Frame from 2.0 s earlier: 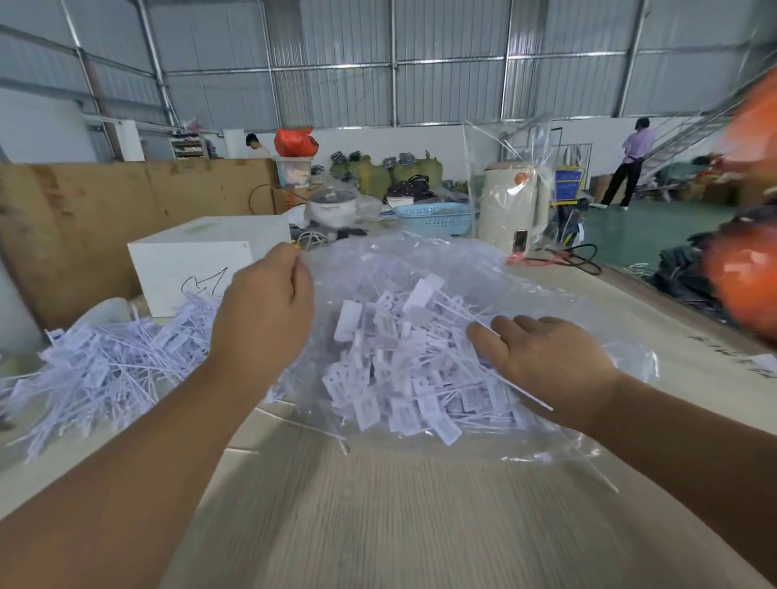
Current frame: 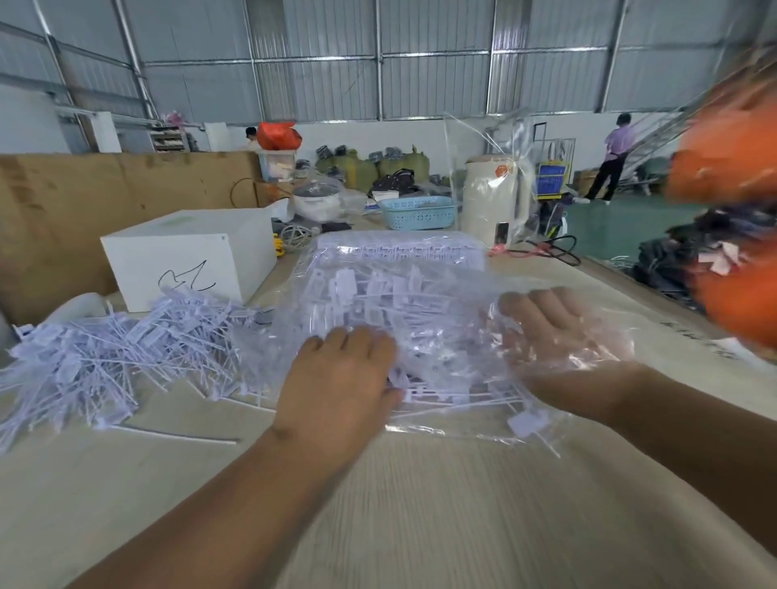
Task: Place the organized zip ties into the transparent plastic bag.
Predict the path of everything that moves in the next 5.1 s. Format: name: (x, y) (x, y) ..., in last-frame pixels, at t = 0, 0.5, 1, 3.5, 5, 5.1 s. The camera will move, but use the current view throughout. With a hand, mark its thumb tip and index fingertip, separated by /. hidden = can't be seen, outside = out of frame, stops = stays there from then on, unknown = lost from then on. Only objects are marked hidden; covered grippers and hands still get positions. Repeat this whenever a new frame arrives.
transparent plastic bag: (425, 346) (422, 333) (422, 337) (421, 310) (424, 327) (425, 327)
bundle of white zip ties: (388, 334) (388, 334) (388, 334) (366, 307) (350, 330) (350, 331)
left hand: (391, 403)/(373, 360) (470, 417)/(475, 413) (476, 403)/(479, 401) (434, 468)/(416, 436) (375, 508)/(351, 461) (378, 514)/(350, 474)
right hand: (508, 336)/(499, 321) (510, 368)/(538, 399) (519, 362)/(537, 397) (350, 381)/(320, 317) (397, 380)/(398, 374) (391, 372)/(383, 364)

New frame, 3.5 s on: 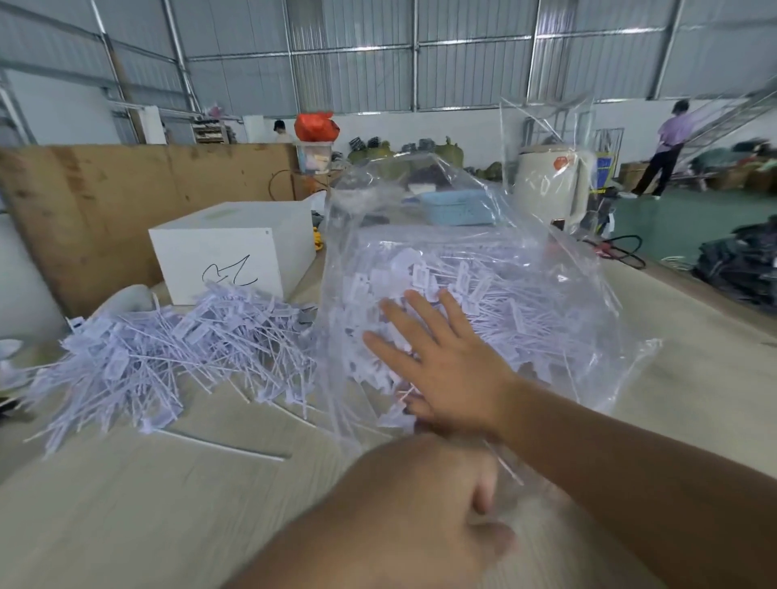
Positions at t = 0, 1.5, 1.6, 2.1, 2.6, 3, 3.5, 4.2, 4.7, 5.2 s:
transparent plastic bag: (474, 316) (478, 333) (479, 334) (484, 321) (508, 333) stops
bundle of white zip ties: (425, 316) (412, 343) (410, 344) (414, 341) hidden hidden hidden hidden hidden hidden
bundle of white zip ties: hidden hidden hidden hidden hidden (233, 332) (245, 339) (251, 340) (248, 344) (254, 345)
left hand: (514, 514)/(488, 471) (449, 562)/(414, 496) (455, 572)/(415, 512) (448, 528)/(426, 518) (243, 303)/(245, 332) (244, 354)/(205, 324) (243, 369)/(231, 353) (267, 376)/(258, 378) (240, 362)/(246, 363) (234, 362)/(241, 367)
right hand: (403, 395)/(374, 324) (461, 401)/(465, 396) (454, 391)/(445, 381) (434, 423)/(432, 420) (271, 344)/(253, 332) (278, 349)/(279, 352) (248, 335)/(255, 353) (266, 350)/(278, 345) (260, 324)/(250, 334) (270, 342)/(287, 347)

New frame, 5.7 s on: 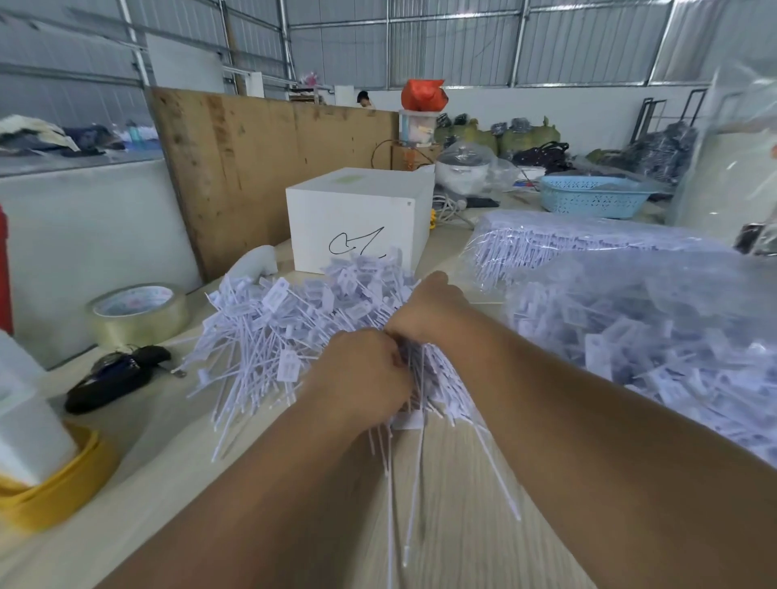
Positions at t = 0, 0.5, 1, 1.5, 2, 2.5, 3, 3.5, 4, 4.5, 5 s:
transparent plastic bag: (656, 346) (656, 346) (656, 346) (656, 346) (656, 346) (656, 346) (656, 346) (656, 346) (656, 346) (656, 346) (690, 368)
bundle of white zip ties: (388, 316) (400, 312) (422, 314) (537, 217) (680, 179) (709, 174) (567, 259) (523, 238) (537, 245) (646, 209) (720, 198)
bundle of white zip ties: hidden hidden (267, 337) (272, 340) (283, 341) (308, 358) stops
left hand: (391, 367)/(389, 382) (393, 367)/(398, 374) (391, 372)/(402, 380) (380, 350)/(381, 368) (363, 344)/(374, 354) outside/(754, 244) (671, 330)/(623, 275) (587, 316)/(555, 263) (575, 357)/(613, 312) (648, 488)/(564, 308) (615, 438)/(570, 467)
right hand: (383, 337)/(431, 296) (402, 332)/(427, 301) (418, 333)/(448, 290) (516, 253)/(564, 206) (625, 260)/(707, 189) (626, 303)/outside (571, 339)/(592, 258) (580, 421)/(584, 251) (494, 339)/(521, 277) (589, 273)/(598, 235) (647, 255)/(667, 223)

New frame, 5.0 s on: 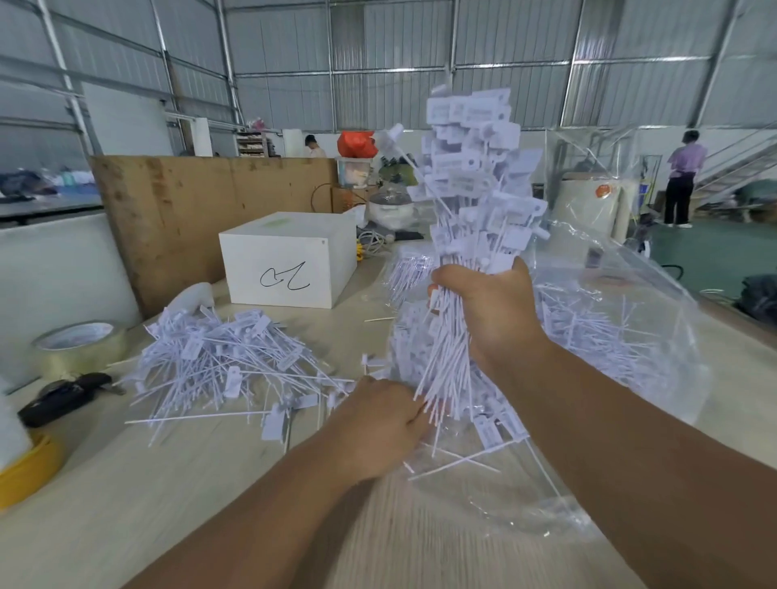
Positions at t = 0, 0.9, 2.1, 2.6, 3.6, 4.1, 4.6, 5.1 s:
transparent plastic bag: (552, 358) (559, 371) (544, 367) (538, 381) (543, 384) (548, 377) (511, 355) (505, 360)
bundle of white zip ties: (474, 237) (463, 289) (482, 370) (477, 380) (475, 380) (454, 351) (436, 325) (435, 351)
left hand: (436, 394)/(414, 420) (482, 433)/(430, 394) (329, 225)/(364, 258) (420, 304)/(433, 278) (468, 342)/(467, 290) (495, 345)/(515, 336) (474, 392)/(472, 392) (456, 452)/(452, 438)
right hand: (429, 273)/(462, 252) (481, 328)/(499, 270) (589, 425)/(550, 333) (532, 387)/(509, 309) (481, 380)/(463, 304) unknown

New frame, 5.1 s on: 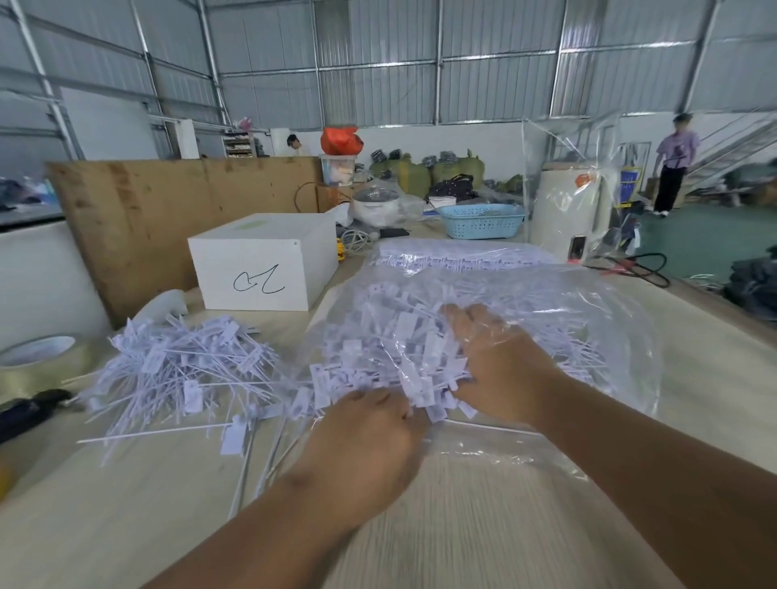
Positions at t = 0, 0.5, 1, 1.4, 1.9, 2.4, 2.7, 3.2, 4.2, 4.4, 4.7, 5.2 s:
transparent plastic bag: (480, 358) (474, 358) (468, 361) (464, 350) (459, 358) (456, 357) (454, 361) (449, 361) (497, 368) stops
bundle of white zip ties: (407, 352) (401, 352) (398, 357) (400, 359) (390, 370) (400, 362) (402, 355) (406, 348) (397, 398) (397, 398) hidden hidden
left hand: (423, 458)/(420, 443) (425, 431)/(419, 436) (449, 470)/(439, 435) (424, 456)/(435, 442) (462, 492)/(450, 462) (471, 453)/(446, 437) (462, 429)/(475, 379) (466, 384)/(483, 341) (267, 352)/(242, 319) (266, 390)/(234, 366) (273, 393)/(261, 369) (236, 394)/(229, 389)
right hand: (450, 378)/(440, 297) (450, 385)/(443, 312) (457, 401)/(443, 311) (469, 413)/(469, 323) (486, 426)/(474, 365) (497, 449)/(512, 456) (544, 494)/(519, 492) (521, 504)/(545, 523) (377, 539)/(368, 532) (221, 524)/(263, 524) (206, 453)/(246, 454) (222, 431)/(269, 406)

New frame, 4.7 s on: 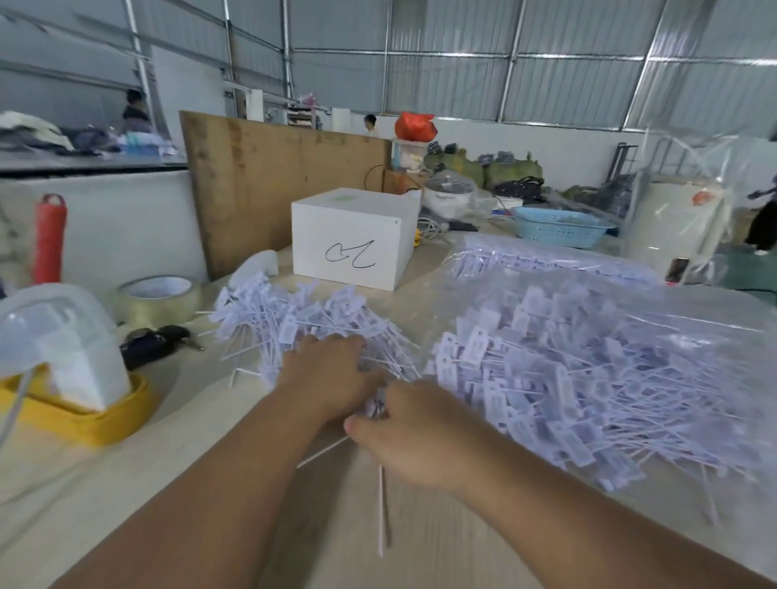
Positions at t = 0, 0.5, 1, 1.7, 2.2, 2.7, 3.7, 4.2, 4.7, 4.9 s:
bundle of white zip ties: (318, 340) (320, 335) (324, 330) (320, 329) (316, 325) (318, 320) (336, 325) (334, 332) (332, 329) (339, 320)
left hand: (383, 367)/(366, 341) (347, 362)/(337, 355) (339, 344)/(339, 332) (369, 398)/(346, 366) (349, 356)/(340, 343) (371, 367)/(358, 341) (355, 345)/(350, 345) (328, 342)/(325, 337) (344, 364)/(363, 363) (361, 356)/(360, 365)
right hand: (345, 414)/(375, 423) (345, 395)/(380, 379) (346, 393)/(362, 396) (354, 342)/(385, 321) (354, 345)/(375, 342) (339, 339)/(348, 353) (369, 360)/(384, 344) (344, 381)/(400, 345) (370, 362)/(389, 320) (383, 348)/(398, 315)

